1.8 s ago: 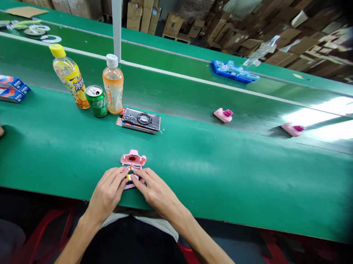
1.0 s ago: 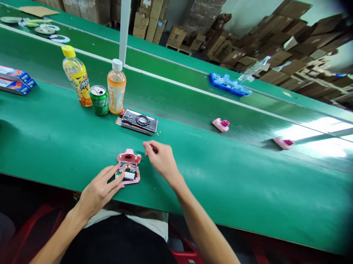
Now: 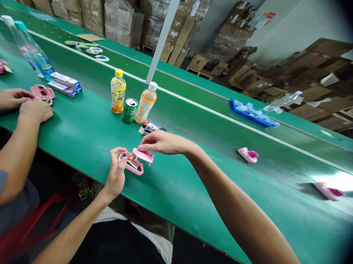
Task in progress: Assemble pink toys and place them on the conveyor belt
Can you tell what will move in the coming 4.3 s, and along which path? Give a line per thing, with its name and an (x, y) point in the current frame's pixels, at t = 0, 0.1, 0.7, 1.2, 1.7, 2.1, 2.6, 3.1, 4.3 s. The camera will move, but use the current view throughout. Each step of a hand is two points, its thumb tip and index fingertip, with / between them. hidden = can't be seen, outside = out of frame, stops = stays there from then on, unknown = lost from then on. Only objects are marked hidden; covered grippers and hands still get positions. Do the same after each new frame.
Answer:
pink toy camera: (136, 160) (136, 160) (128, 154) (130, 154) (129, 158) (127, 156) (128, 141) (131, 139) (174, 151)
left hand: (123, 154)/(124, 152) (127, 155)/(127, 151) (118, 143)/(123, 142) (123, 139)/(132, 145) (124, 141)/(130, 148) (124, 141)/(131, 142) (119, 136)/(129, 135) unknown
right hand: (137, 148)/(143, 153) (133, 146)/(148, 152) (137, 147)/(132, 146) (138, 144)/(134, 146) (139, 147)/(135, 150) (134, 142)/(130, 143) (130, 152)/(138, 153) (136, 147)/(133, 147) (164, 158)/(163, 160)

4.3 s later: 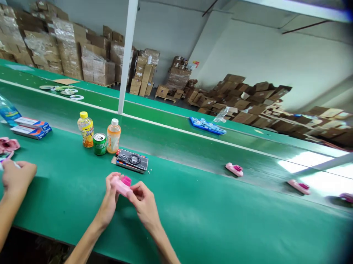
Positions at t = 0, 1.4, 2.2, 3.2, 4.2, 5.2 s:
pink toy camera: (122, 185) (187, 165) stops
pink toy camera: (7, 148) (112, 199) (124, 204) (121, 211) (124, 212) (125, 208)
left hand: (113, 181)/(116, 175) (100, 191)/(98, 193) (110, 204)/(115, 195) (110, 201)/(118, 195) (118, 219)/(119, 213) (119, 224)/(125, 224)
right hand: (130, 189)/(132, 191) (116, 192)/(117, 187) (111, 212)/(107, 204) (112, 216)/(109, 220) outside (125, 236)/(120, 231)

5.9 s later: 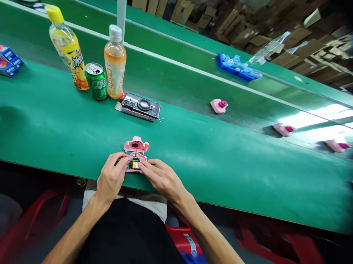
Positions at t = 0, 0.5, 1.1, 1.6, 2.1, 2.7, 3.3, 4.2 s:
pink toy camera: (135, 155) (136, 156) (137, 157) (136, 157) (133, 156) (130, 140) (136, 132) (135, 140)
left hand: (127, 162)/(131, 159) (128, 162)/(131, 160) (128, 173)/(135, 164) (128, 173)/(135, 167) (118, 168)/(116, 160) (115, 136)/(125, 126) (120, 131)/(129, 121) (128, 138)/(128, 133)
right hand: (144, 171)/(137, 165) (141, 170)/(135, 165) (139, 172)/(132, 167) (128, 133)/(142, 144) (135, 144)/(129, 139) (131, 125)/(130, 122) (133, 139)/(136, 132) (147, 139)/(146, 141)

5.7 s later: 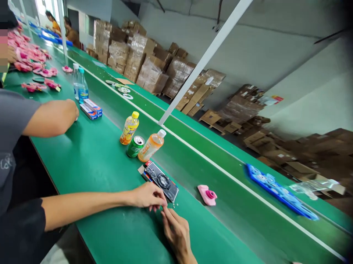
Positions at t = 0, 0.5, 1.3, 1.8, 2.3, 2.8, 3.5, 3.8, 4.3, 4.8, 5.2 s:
pink toy camera: hidden (103, 140) (103, 140) (103, 140) (103, 140) (103, 140) (103, 140) (103, 140) (103, 140) (99, 138) (129, 213)
left hand: (168, 205)/(165, 207) (141, 174)/(136, 173) (141, 176)/(142, 179) (137, 177)/(135, 178) (136, 182)/(134, 180) (141, 180)/(134, 179) (139, 181)/(135, 181) (140, 183)/(132, 184) (142, 173)/(133, 176) (96, 133)/(94, 133) (119, 203)/(123, 199)
right hand: (162, 212)/(155, 205) (137, 189)/(134, 176) (129, 200)/(131, 181) (130, 198)/(130, 183) (131, 198)/(129, 185) (134, 199)/(128, 186) (133, 199)/(128, 186) (135, 199)/(128, 188) (136, 198)/(130, 184) (135, 194)/(132, 183) (140, 223)/(142, 208)

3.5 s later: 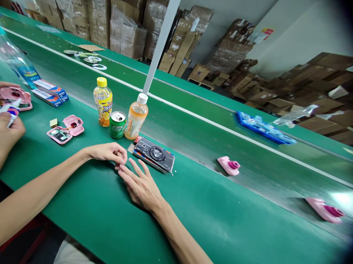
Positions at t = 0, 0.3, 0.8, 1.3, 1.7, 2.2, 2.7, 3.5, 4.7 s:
pink toy camera: (66, 130) (66, 130) (66, 130) (66, 129) (123, 200) (123, 232) (136, 241) (129, 241) (130, 236)
left hand: (127, 165)/(123, 165) (128, 167)/(120, 169) (128, 155)/(120, 160) (61, 124)/(60, 124) (111, 192)/(117, 186) (113, 203)/(114, 190) (95, 202)/(97, 194) (112, 212)/(114, 220) (114, 238)/(120, 227)
right hand: (127, 182)/(118, 172) (129, 182)/(118, 174) (131, 180)/(120, 169) (127, 178)/(121, 168) (138, 206)/(137, 190) (146, 218)/(140, 209) (118, 225)/(115, 211) (112, 205)/(110, 212) unknown

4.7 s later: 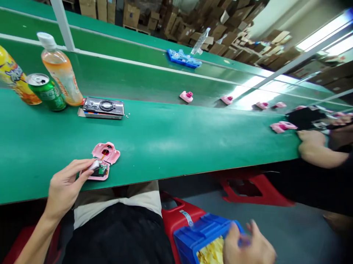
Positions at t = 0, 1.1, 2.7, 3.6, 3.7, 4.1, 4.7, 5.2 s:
pink toy camera: (103, 161) (104, 158) (108, 160) (47, 140) (62, 139) (65, 137) (72, 126) (74, 130)
left hand: (92, 169)/(94, 162) (95, 168)/(101, 165) (103, 177)/(103, 170) (44, 128)/(60, 120) (62, 128)/(69, 119) (71, 126)/(75, 116) (70, 120)/(74, 119) (69, 122)/(71, 122)

